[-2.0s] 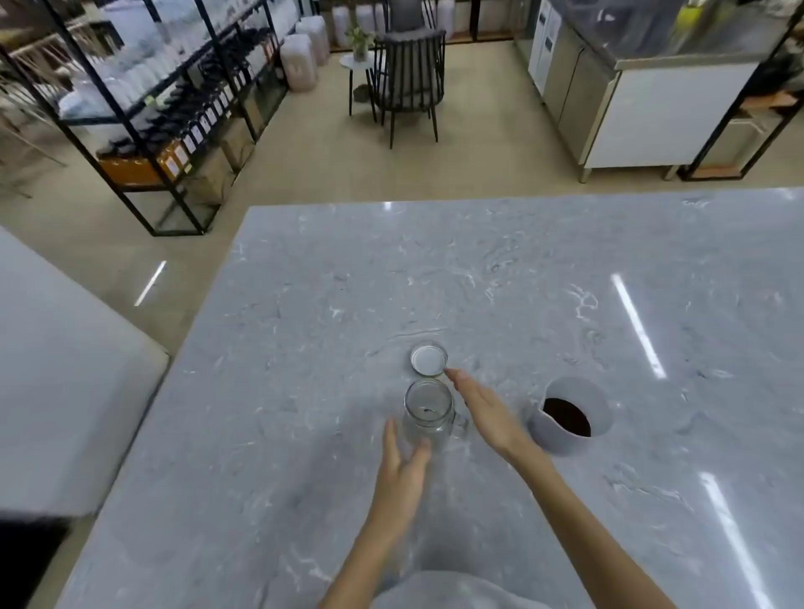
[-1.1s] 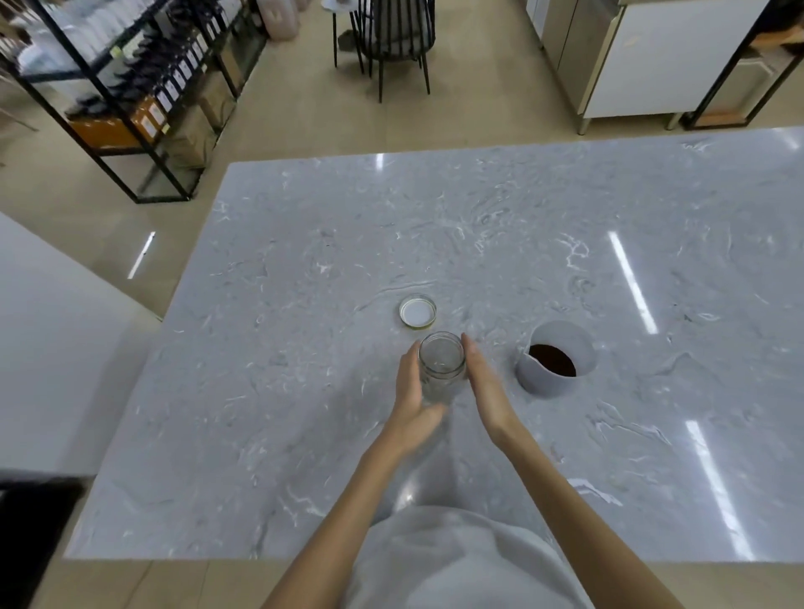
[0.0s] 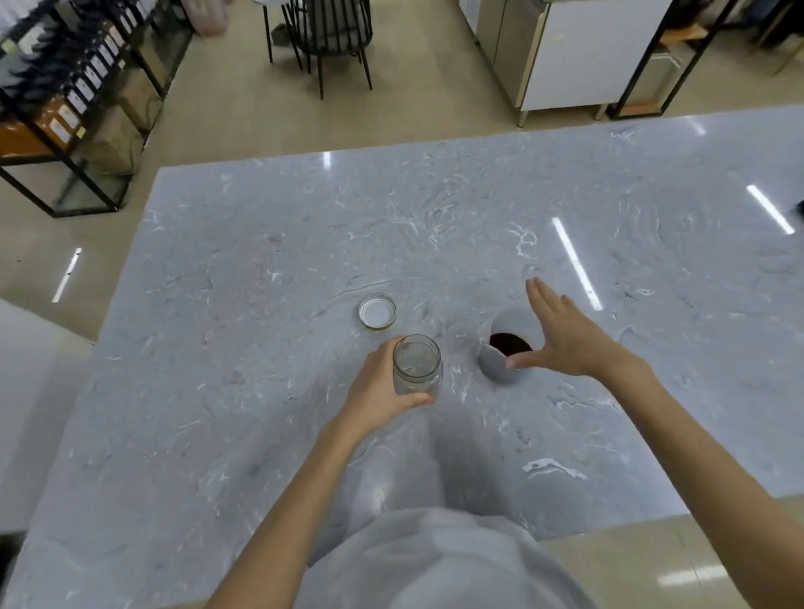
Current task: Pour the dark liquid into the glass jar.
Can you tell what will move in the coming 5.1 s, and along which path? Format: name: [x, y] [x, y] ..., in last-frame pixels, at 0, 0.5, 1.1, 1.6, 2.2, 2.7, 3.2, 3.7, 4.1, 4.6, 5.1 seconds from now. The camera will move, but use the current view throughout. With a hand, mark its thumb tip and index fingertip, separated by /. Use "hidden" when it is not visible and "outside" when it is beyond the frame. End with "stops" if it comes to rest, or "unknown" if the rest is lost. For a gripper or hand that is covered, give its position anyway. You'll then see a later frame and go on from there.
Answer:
glass jar with handle: [417, 367] [420, 361] [425, 357] [426, 358] [464, 338] [491, 320] [555, 175] [592, 95] [592, 87] [602, 63] [607, 65]
translucent plastic measuring cup: [510, 348] [501, 354] [526, 340] [514, 356] [504, 314] [520, 289] [639, 55] outside outside outside outside
left hand: [433, 398]/[405, 338] [439, 393]/[409, 335] [443, 387]/[411, 330] [443, 385]/[411, 328] [476, 366]/[445, 310] [506, 342]/[473, 299] [595, 182]/[538, 139] [651, 82]/[574, 41] [657, 69]/[574, 26] [673, 43]/[580, 4] [677, 42]/[583, 7]
right hand: [501, 362]/[528, 282] [493, 383]/[514, 312] [509, 351]/[536, 306] [513, 377]/[517, 312] [505, 334]/[475, 286] [521, 307]/[485, 275] [617, 116]/[556, 74] outside outside outside outside

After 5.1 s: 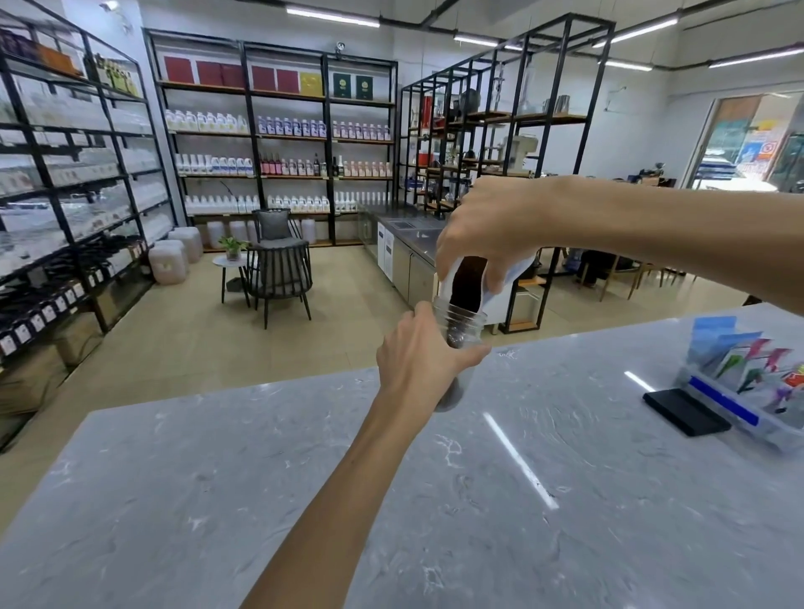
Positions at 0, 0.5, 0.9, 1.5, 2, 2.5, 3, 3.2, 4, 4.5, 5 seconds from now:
glass jar with handle: [456, 352] [450, 357] [452, 360] [447, 363] [444, 365] [449, 370] [455, 375] [459, 377] [455, 361] stops
translucent plastic measuring cup: [482, 270] [476, 272] [479, 274] [478, 281] [476, 281] [475, 295] [481, 303] [483, 305] [477, 287] [473, 293] [467, 280]
left hand: [488, 342]/[436, 321] [481, 344]/[433, 325] [485, 348]/[435, 328] [481, 354]/[431, 331] [477, 355]/[426, 333] [483, 360]/[432, 339] [488, 369]/[437, 346] [490, 369]/[439, 346] [488, 351]/[437, 329] stops
right hand: [494, 303]/[438, 284] [482, 308]/[430, 285] [484, 310]/[434, 285] [481, 316]/[431, 287] [482, 312]/[430, 284] [478, 309]/[455, 292] [489, 326]/[435, 304] [494, 326]/[438, 306] [493, 313]/[434, 296] [494, 308]/[436, 299] [499, 307]/[430, 293]

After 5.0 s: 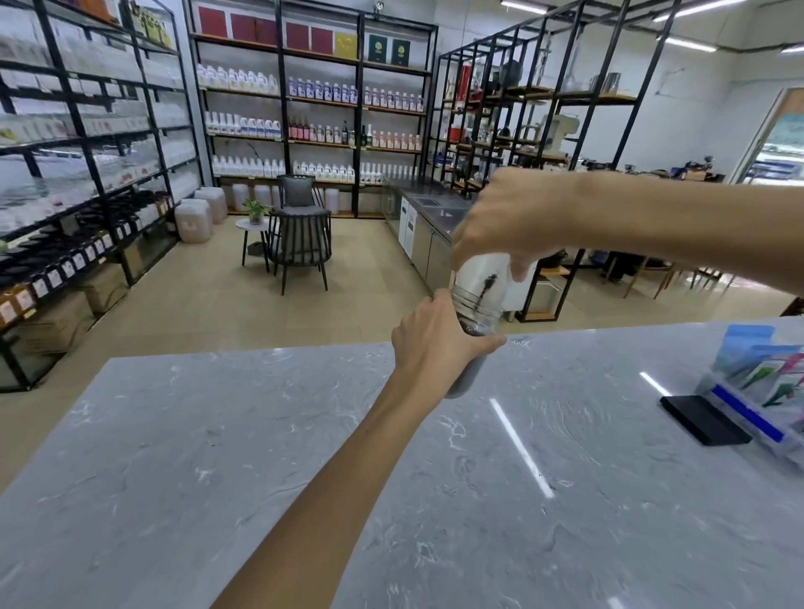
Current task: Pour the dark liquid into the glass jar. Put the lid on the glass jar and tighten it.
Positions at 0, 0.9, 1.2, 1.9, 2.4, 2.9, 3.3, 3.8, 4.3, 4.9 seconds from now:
glass jar with handle: [470, 340] [462, 332] [460, 334] [418, 361] [405, 372] [314, 541] outside outside outside outside
translucent plastic measuring cup: [492, 260] [486, 254] [487, 234] [468, 222] [450, 244] [437, 521] outside outside outside [431, 603]
left hand: [507, 332]/[451, 309] [496, 325]/[443, 295] [497, 326]/[444, 297] [448, 342]/[431, 319] [429, 360]/[424, 333] [343, 580]/[326, 507] outside/[321, 584] outside/[333, 583] outside/[328, 606] outside/[320, 579]
right hand: [524, 292]/[451, 270] [515, 288]/[442, 261] [514, 284]/[444, 247] [494, 250]/[429, 220] [486, 262]/[418, 271] [435, 557]/[438, 478] outside/[434, 554] outside/[436, 553] outside/[439, 546] outside/[435, 537]

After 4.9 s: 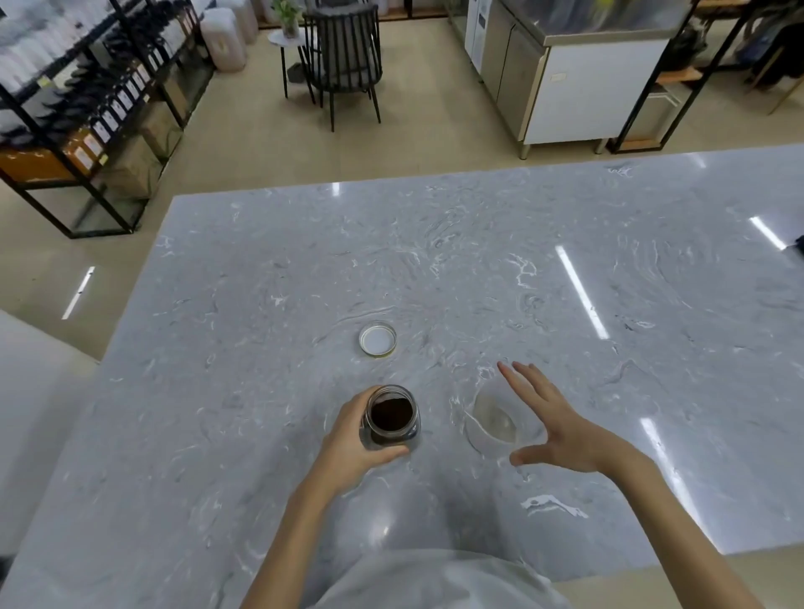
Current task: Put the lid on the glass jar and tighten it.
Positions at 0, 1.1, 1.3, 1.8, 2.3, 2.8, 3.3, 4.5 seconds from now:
gold metal jar lid: [377, 339] [395, 306] [451, 304] [447, 365] [390, 409] stops
right hand: [503, 456]/[500, 364] [386, 296]/[399, 303] [464, 287]/[440, 303] [454, 352]/[445, 348] [380, 435]/[377, 379] [384, 436]/[374, 384] [381, 438]/[372, 385] [399, 428]/[404, 385]

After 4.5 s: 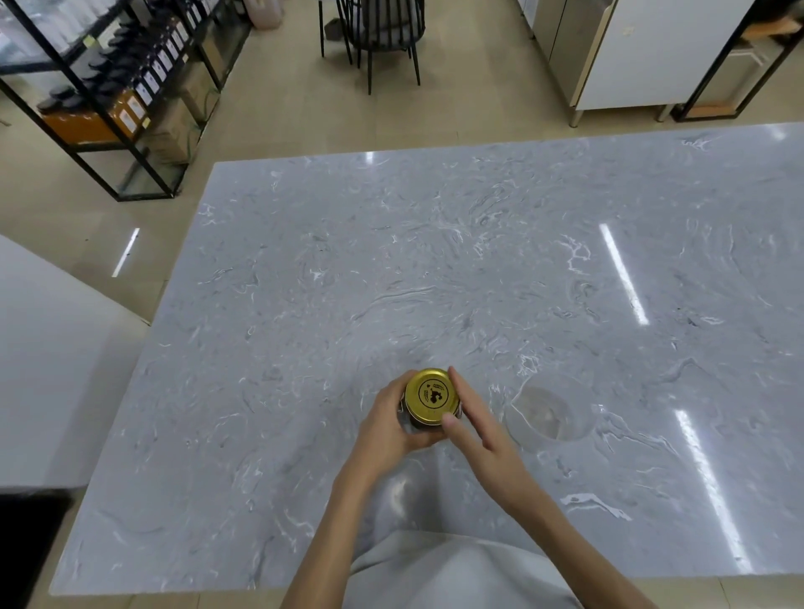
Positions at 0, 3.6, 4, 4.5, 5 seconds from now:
glass jar with handle: [427, 408] hidden [428, 424] [431, 411] [443, 398]
gold metal jar lid: [431, 396] [418, 410] [431, 404] [430, 398] [436, 385]
translucent plastic measuring cup: [549, 412] [549, 412] [549, 412] [549, 412] [523, 412]
right hand: [442, 417]/[447, 372] [407, 397]/[412, 398] [436, 429]/[403, 368] [492, 387]/[455, 358] [509, 439]/[533, 363]

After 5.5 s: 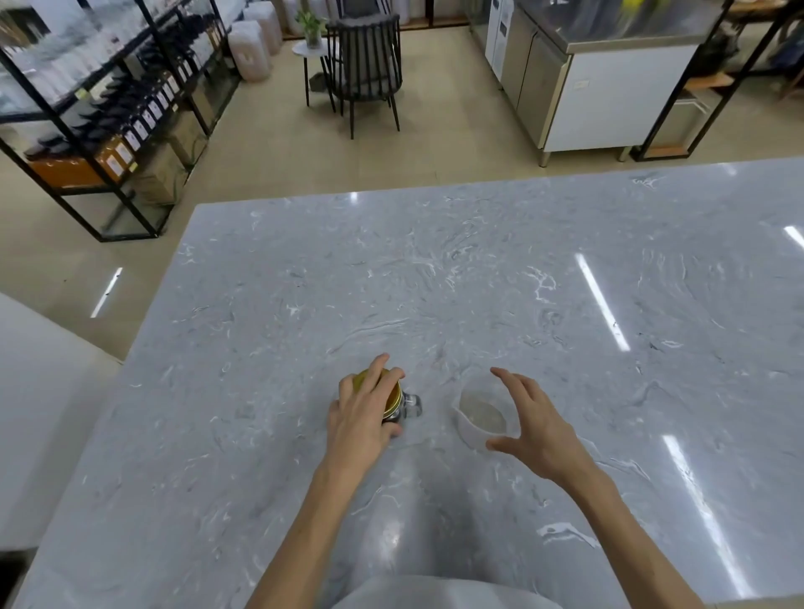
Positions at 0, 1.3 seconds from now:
glass jar with handle: [387, 404] [363, 285]
gold metal jar lid: [377, 393] [357, 270]
translucent plastic measuring cup: [487, 411] [469, 253]
left hand: [397, 425]/[401, 370] [369, 299]/[372, 263]
right hand: [483, 441]/[496, 367] [474, 292]/[476, 237]

